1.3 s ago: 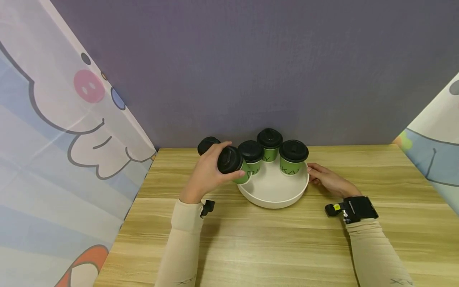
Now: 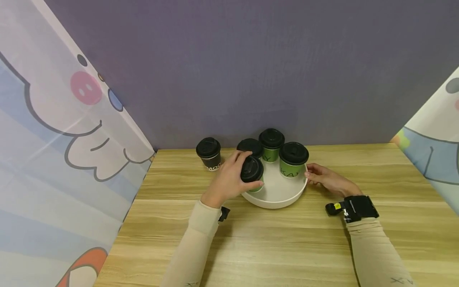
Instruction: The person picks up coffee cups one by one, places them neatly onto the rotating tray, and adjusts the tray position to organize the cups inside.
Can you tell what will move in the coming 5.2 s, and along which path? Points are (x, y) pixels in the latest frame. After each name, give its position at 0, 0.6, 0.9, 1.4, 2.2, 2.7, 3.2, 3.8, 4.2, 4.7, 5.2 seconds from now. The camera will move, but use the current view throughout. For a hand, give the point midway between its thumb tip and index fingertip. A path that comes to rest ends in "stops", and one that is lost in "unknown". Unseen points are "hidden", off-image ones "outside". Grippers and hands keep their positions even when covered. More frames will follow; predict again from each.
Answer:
left hand: (258, 168) (260, 170) (261, 170) (260, 169) (260, 167) (237, 151) (213, 150) (213, 153) stops

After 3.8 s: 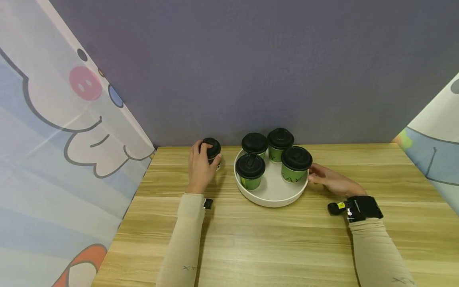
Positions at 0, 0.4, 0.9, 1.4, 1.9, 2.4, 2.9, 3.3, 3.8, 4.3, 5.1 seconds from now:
black coffee cup with black lid: (212, 153) (211, 155) (210, 157) (210, 158) (211, 159) (211, 160) (213, 162) (215, 164) (220, 167) (230, 170) (256, 172)

